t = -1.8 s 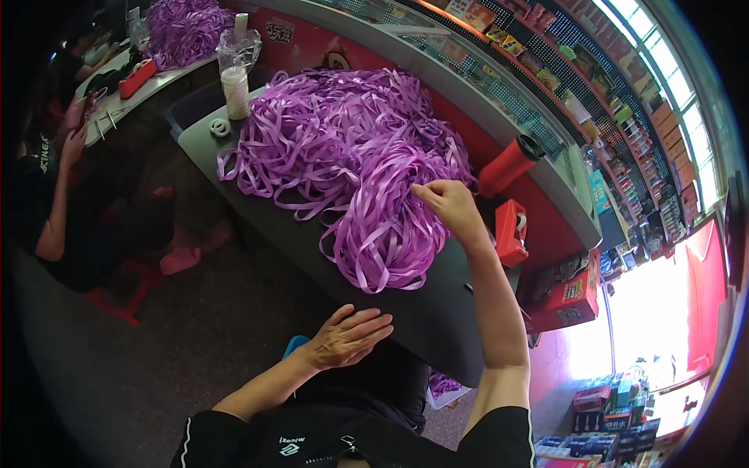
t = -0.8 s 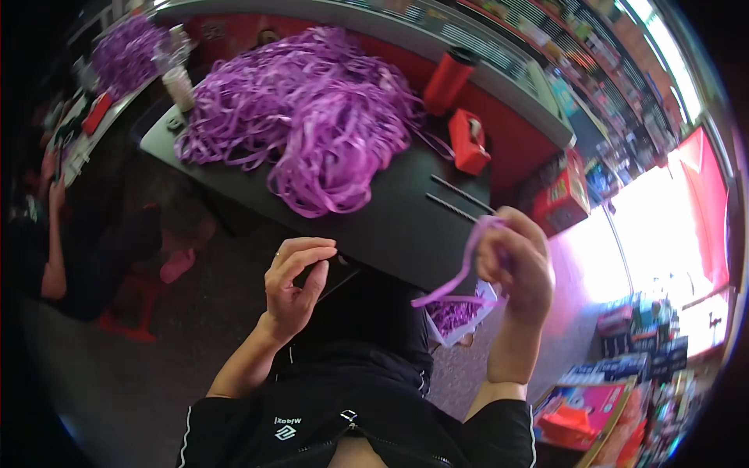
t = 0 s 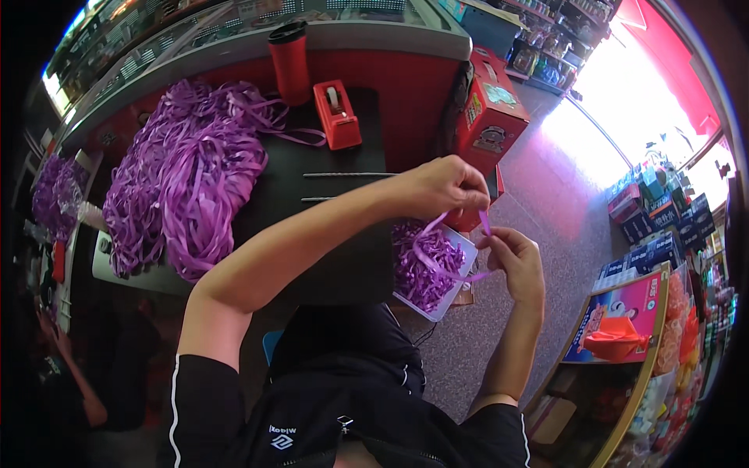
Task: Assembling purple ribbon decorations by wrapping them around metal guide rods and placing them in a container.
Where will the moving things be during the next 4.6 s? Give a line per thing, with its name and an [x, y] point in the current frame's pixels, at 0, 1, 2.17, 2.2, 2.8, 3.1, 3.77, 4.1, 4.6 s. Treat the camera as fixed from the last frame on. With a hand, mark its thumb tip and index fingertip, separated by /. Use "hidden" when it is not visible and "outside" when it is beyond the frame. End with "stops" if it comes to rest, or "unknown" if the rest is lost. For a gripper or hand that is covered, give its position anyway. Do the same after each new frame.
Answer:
purple ribbon strip: [483, 222] [414, 183] [402, 186] [403, 189] [399, 215] [393, 219] [394, 225] [402, 246] [411, 260]
left hand: [485, 205]/[480, 206] [410, 170]/[412, 167] [401, 176]/[399, 175] unknown
right hand: [494, 238]/[487, 233] [410, 190]/[417, 188] [396, 191]/[391, 189] [396, 193]/[391, 191] [389, 251]/[390, 249] [382, 263]/[381, 267] [388, 281]/[389, 275] [406, 326]/[405, 320] [410, 358]/[412, 352]

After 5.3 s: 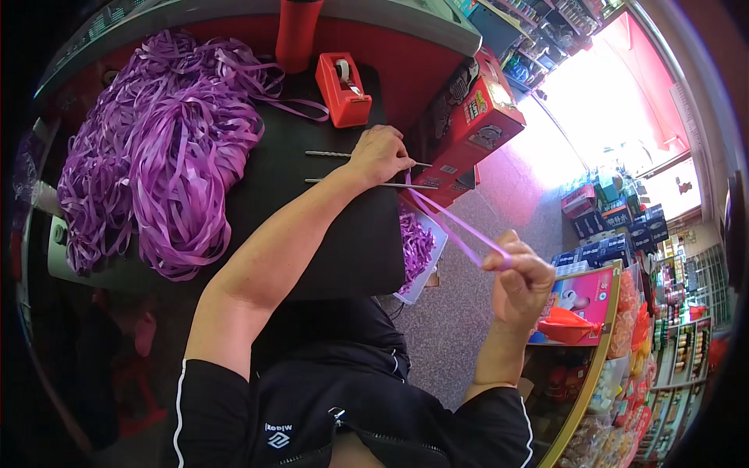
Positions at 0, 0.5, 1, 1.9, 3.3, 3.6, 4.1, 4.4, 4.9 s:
purple ribbon strip: [451, 225] [438, 252] [412, 252] [455, 174] [400, 187] [404, 218] stops
left hand: [412, 165]/[404, 160] [411, 165]/[402, 160] [412, 165]/[403, 159] [412, 164]/[405, 159] [393, 166]/[401, 161] stops
right hand: [506, 289]/[493, 267] [465, 340]/[463, 332] [415, 341]/[412, 336] [559, 182]/[528, 155] [382, 226]/[378, 225] [407, 281]/[403, 270] [417, 275]/[416, 265] [419, 271]/[425, 251] [417, 274]/[419, 259]

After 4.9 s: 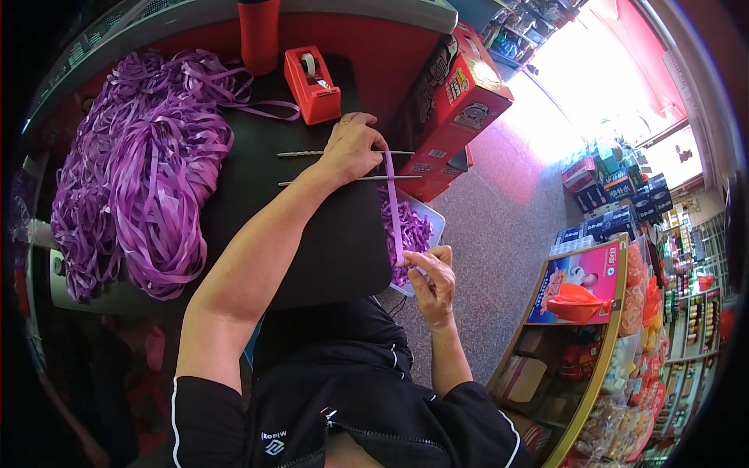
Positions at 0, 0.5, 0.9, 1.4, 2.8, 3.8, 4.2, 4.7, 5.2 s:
purple ribbon strip: [393, 208] [403, 171] [390, 147] [389, 169] [387, 172] [388, 167] [387, 167] [383, 169] [379, 171]
piece of clear tape: hidden hidden hidden hidden hidden hidden [323, 72] [334, 74] [340, 90]
left hand: [375, 157]/[381, 150] [376, 157]/[382, 150] [375, 158]/[380, 149] [375, 156]/[383, 147] [395, 163]/[391, 166] [351, 133]/[373, 148] [353, 137]/[378, 147] unknown
right hand: [406, 270]/[406, 254] [465, 168]/[451, 136] [429, 95]/[403, 89] [405, 147]/[390, 141] [414, 175]/[399, 174] [405, 122]/[398, 117] [318, 70]/[328, 80] [345, 73]/[352, 82] [345, 95]/[347, 103]

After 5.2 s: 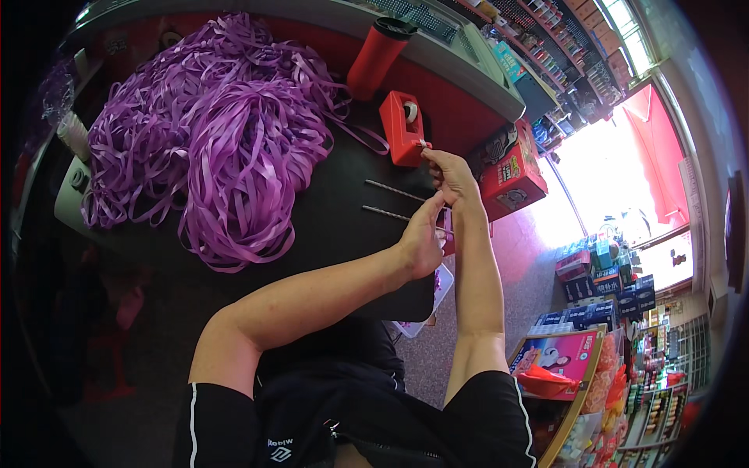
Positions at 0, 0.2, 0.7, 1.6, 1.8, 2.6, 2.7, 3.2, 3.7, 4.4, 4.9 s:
piece of clear tape: [423, 143] [419, 142] [423, 143] [449, 208] [451, 218] [448, 219] [448, 219] [446, 220] [446, 218] [445, 220] hidden
left hand: [439, 188]/[452, 192] [439, 189]/[453, 190] [439, 191]/[453, 192] [443, 199]/[445, 199] [449, 205]/[448, 203] [448, 211]/[447, 213] [448, 212]/[447, 213] [442, 208]/[440, 195] unknown
right hand: [426, 149]/[424, 155] [422, 149]/[421, 155] [423, 148]/[420, 154] [457, 212]/[452, 214] [456, 219]/[454, 219] [456, 226]/[448, 221] [456, 226]/[451, 223] [452, 220]/[449, 223] [449, 220]/[448, 224] [450, 221]/[448, 220] [430, 227]/[421, 215]

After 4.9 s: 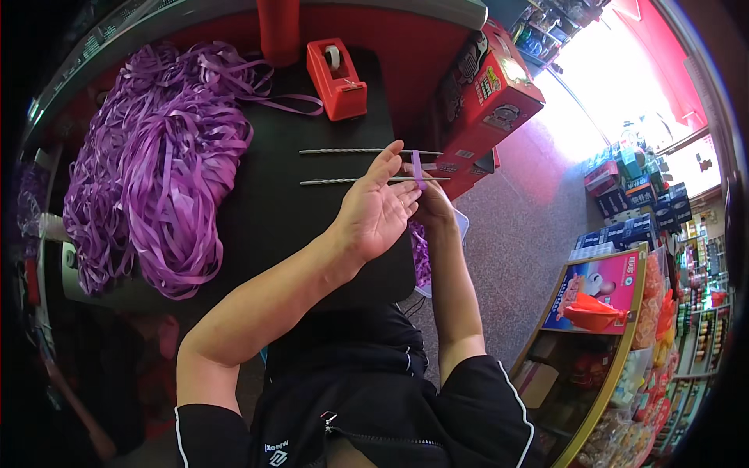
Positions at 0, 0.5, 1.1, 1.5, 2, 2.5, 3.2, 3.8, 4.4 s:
right hand: [411, 176]/[399, 165] [404, 167]/[392, 167] [416, 167]/[411, 174] [428, 166]/[416, 174] [444, 165]/[434, 171] [427, 167]/[422, 170] [399, 165]/[384, 176] [538, 319]/[446, 375] [453, 315]/[368, 445]

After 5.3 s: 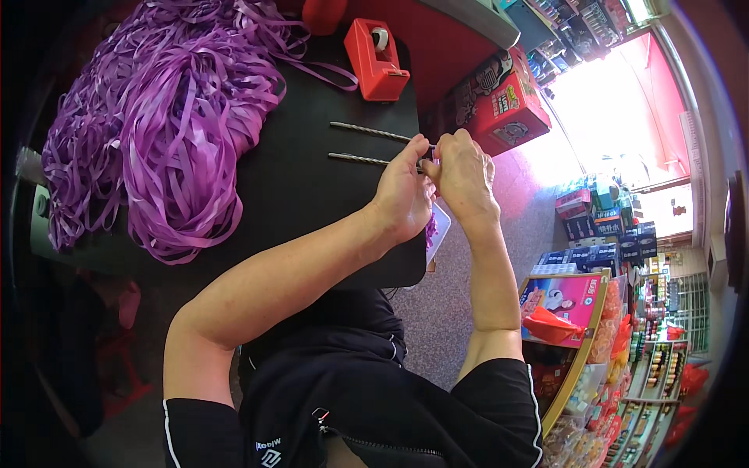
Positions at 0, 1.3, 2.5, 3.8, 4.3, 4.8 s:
purple ribbon strip: [432, 154] [436, 167] [436, 162] [436, 167] [427, 165] [463, 178]
left hand: [424, 140]/[433, 134] [427, 136]/[429, 139] [420, 138]/[425, 140] [433, 142]/[436, 146] [411, 132]/[416, 132] [415, 145]/[419, 145]
right hand: [431, 168]/[443, 156] [437, 159]/[434, 156] [445, 161]/[445, 162] [438, 161]/[434, 172] [430, 155]/[423, 145] [464, 170]/[457, 161]

